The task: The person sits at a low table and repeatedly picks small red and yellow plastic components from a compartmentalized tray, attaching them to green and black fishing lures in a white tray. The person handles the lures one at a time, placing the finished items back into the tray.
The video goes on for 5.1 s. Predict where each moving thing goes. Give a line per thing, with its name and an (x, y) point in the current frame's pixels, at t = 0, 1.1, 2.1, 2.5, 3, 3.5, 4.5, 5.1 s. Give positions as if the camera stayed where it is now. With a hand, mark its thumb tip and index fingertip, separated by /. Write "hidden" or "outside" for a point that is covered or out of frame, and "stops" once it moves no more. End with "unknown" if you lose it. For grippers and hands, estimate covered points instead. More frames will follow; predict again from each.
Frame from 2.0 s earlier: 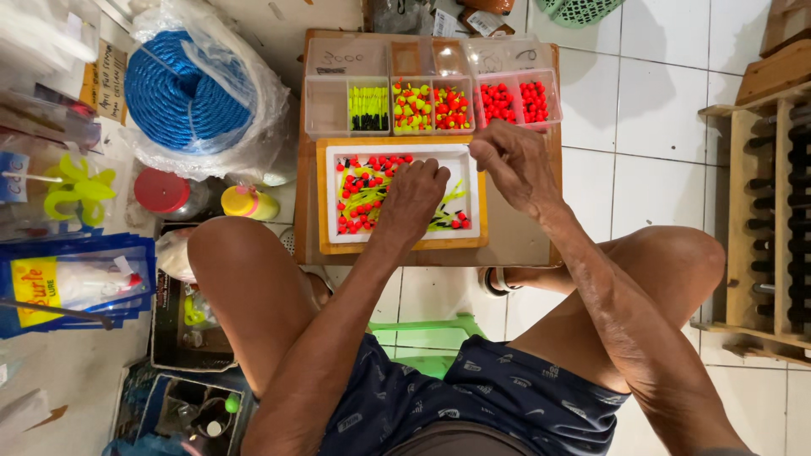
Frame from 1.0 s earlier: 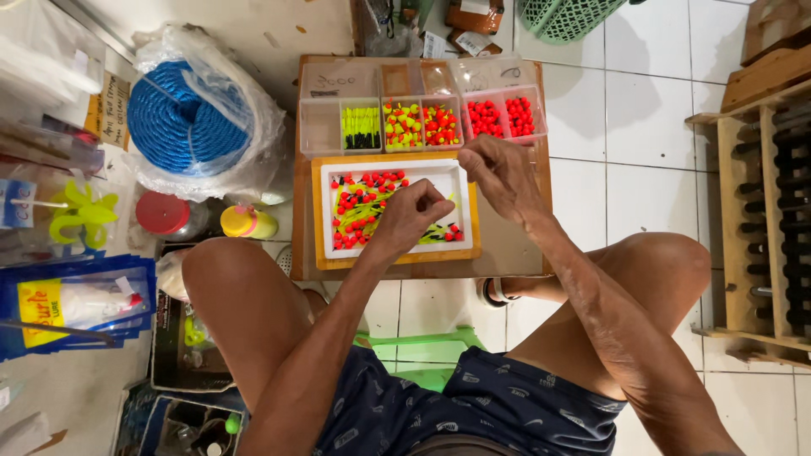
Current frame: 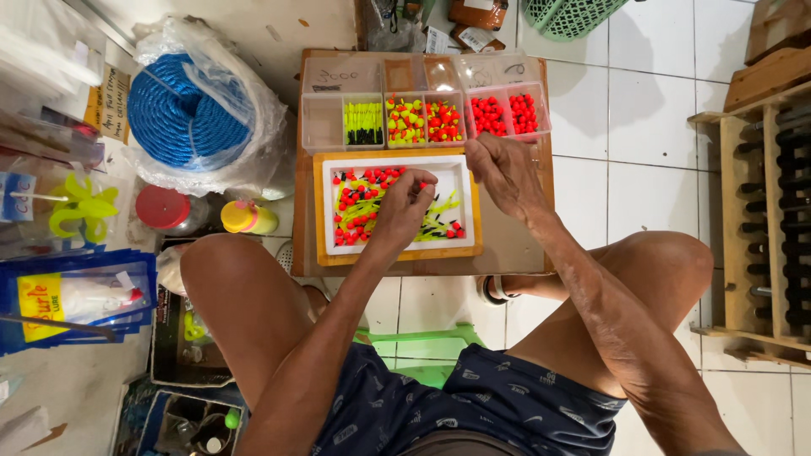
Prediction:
small red fishing float: (423, 185) (421, 186) (422, 180) (417, 184) hidden hidden (454, 148) (465, 136)
left hand: (430, 186)/(435, 181) (423, 189)/(433, 179) (431, 184)/(437, 178) (421, 188)/(433, 179) (423, 181)/(428, 169) (434, 184)/(438, 167) (436, 185)/(440, 195) (443, 193)/(446, 197)
right hand: (467, 142)/(472, 172) (493, 116)/(489, 151) (541, 71)/(552, 106) (546, 92)/(558, 111) (539, 104)/(526, 91) (437, 197)/(433, 194) (452, 154)/(448, 144) (459, 142)/(460, 143)

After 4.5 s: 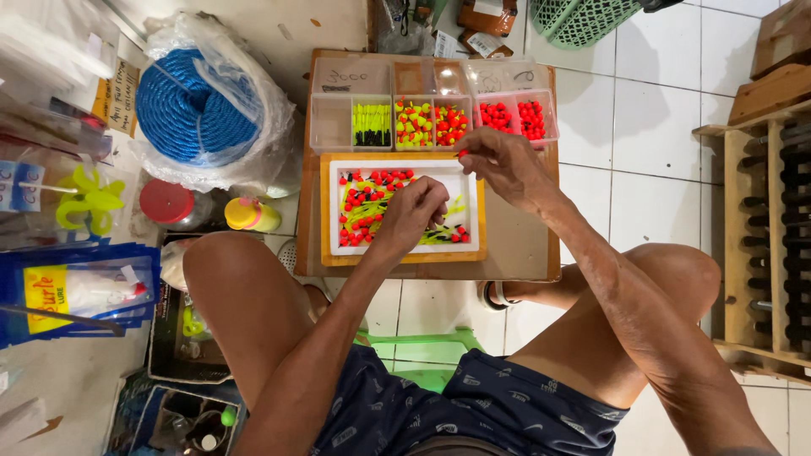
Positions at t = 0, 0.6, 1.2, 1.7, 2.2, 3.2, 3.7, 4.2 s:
small red fishing float: (464, 153) (476, 141) hidden hidden hidden (474, 144) hidden hidden
left hand: (444, 189)/(448, 199) (451, 198)/(454, 202) (453, 197)/(455, 203) (454, 201)/(457, 203) (453, 201)/(458, 202) (454, 200)/(457, 203) (444, 188)/(448, 188) (352, 134)/(366, 135)
right hand: (462, 159)/(458, 149) (470, 147)/(471, 148) (472, 139)/(476, 151) (467, 140)/(470, 147) (468, 143)/(473, 152) (468, 144)/(470, 145) (475, 137)/(477, 139) (474, 137)/(475, 140)

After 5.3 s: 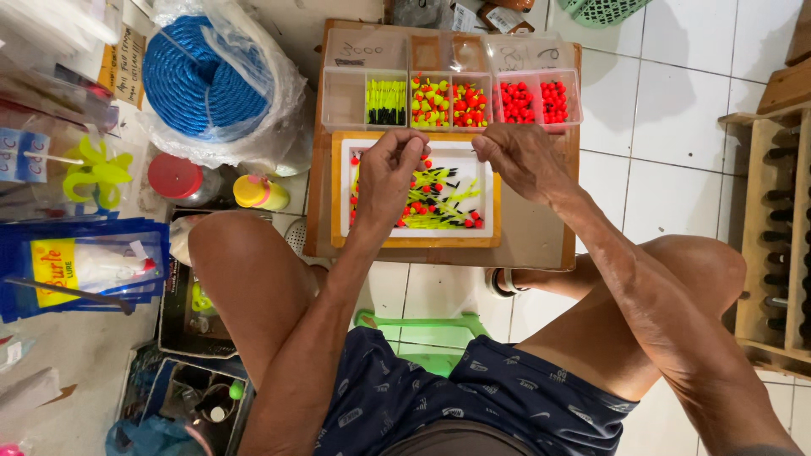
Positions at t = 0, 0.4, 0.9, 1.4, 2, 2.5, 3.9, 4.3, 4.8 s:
left hand: (418, 142)/(428, 141) (423, 143)/(431, 145) (426, 143)/(435, 147) (428, 146)/(436, 148) (448, 161)/(454, 164) (452, 163)/(458, 167) (421, 142)/(424, 135) (399, 162)/(417, 153) (412, 176)/(439, 159)
right hand: (475, 140)/(485, 159) (471, 150)/(473, 148) (483, 134)/(487, 139) (507, 122)/(509, 126) (548, 83)/(558, 121) (536, 87)/(552, 126) (484, 132)/(482, 118) (495, 127)/(491, 118) (491, 131)/(488, 121)

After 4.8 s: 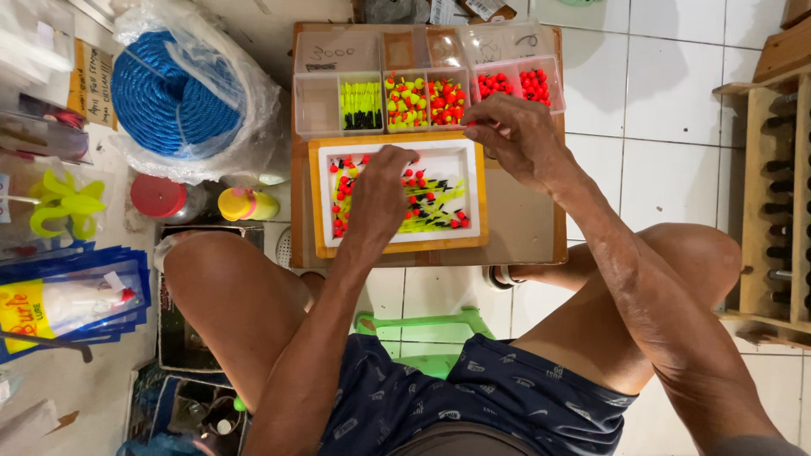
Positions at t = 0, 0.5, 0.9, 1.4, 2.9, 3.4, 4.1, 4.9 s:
left hand: (392, 180)/(417, 160) (412, 178)/(419, 165) (425, 184)/(430, 170) (412, 184)/(440, 172) (406, 191)/(422, 192) (442, 188)/(463, 180) (446, 176)/(427, 194) (453, 179)/(419, 202)
right hand: (465, 129)/(462, 120) (475, 123)/(489, 142) (470, 126)/(482, 141) (476, 116)/(491, 142) (519, 73)/(521, 100) (500, 89)/(509, 116) (521, 73)/(522, 86) (532, 60)/(535, 67)

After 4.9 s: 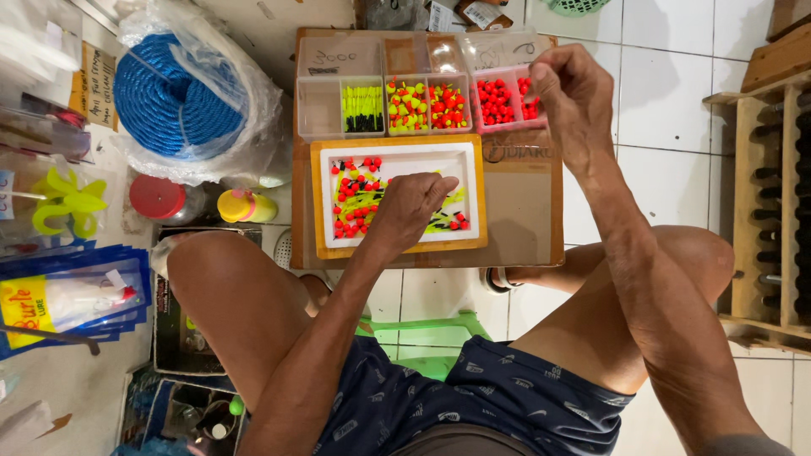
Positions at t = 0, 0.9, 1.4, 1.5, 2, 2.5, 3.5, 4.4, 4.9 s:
left hand: (454, 181)/(420, 203) (447, 185)/(434, 203) (455, 201)/(441, 198) (457, 202)/(438, 197) (439, 182)/(431, 211) (439, 182)/(435, 205) (436, 169)/(432, 201) (407, 190)/(433, 177) (433, 178)/(432, 174)
right hand: (532, 66)/(535, 73) (543, 80)/(549, 92) (559, 51)/(565, 103) (550, 63)/(558, 76) (554, 81)/(557, 86) (554, 76)/(564, 103) (429, 195)/(428, 180) (505, 103)/(515, 140) (504, 103)/(509, 138)

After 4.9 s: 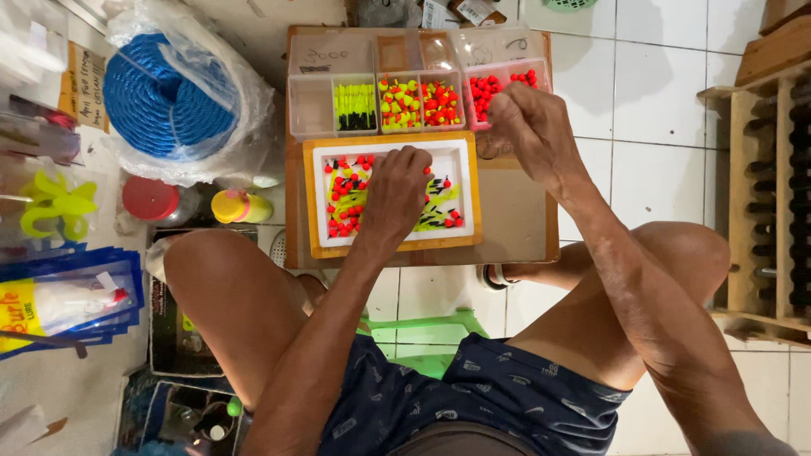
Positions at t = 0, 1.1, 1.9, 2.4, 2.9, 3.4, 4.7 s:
small red fishing float: hidden hidden hidden (448, 189) (447, 187) (446, 186) (423, 173)
left hand: (427, 175)/(427, 171) (457, 191)/(446, 195) (459, 195)/(449, 201) (456, 192)/(444, 196) (456, 192)/(446, 196) (452, 190)/(448, 191) (411, 157)/(416, 168)
right hand: (496, 98)/(502, 133) (536, 62)/(533, 80) (548, 45)/(543, 98) (561, 39)/(564, 89) (551, 65)/(550, 81) (545, 72)/(545, 78) (422, 176)/(425, 166)

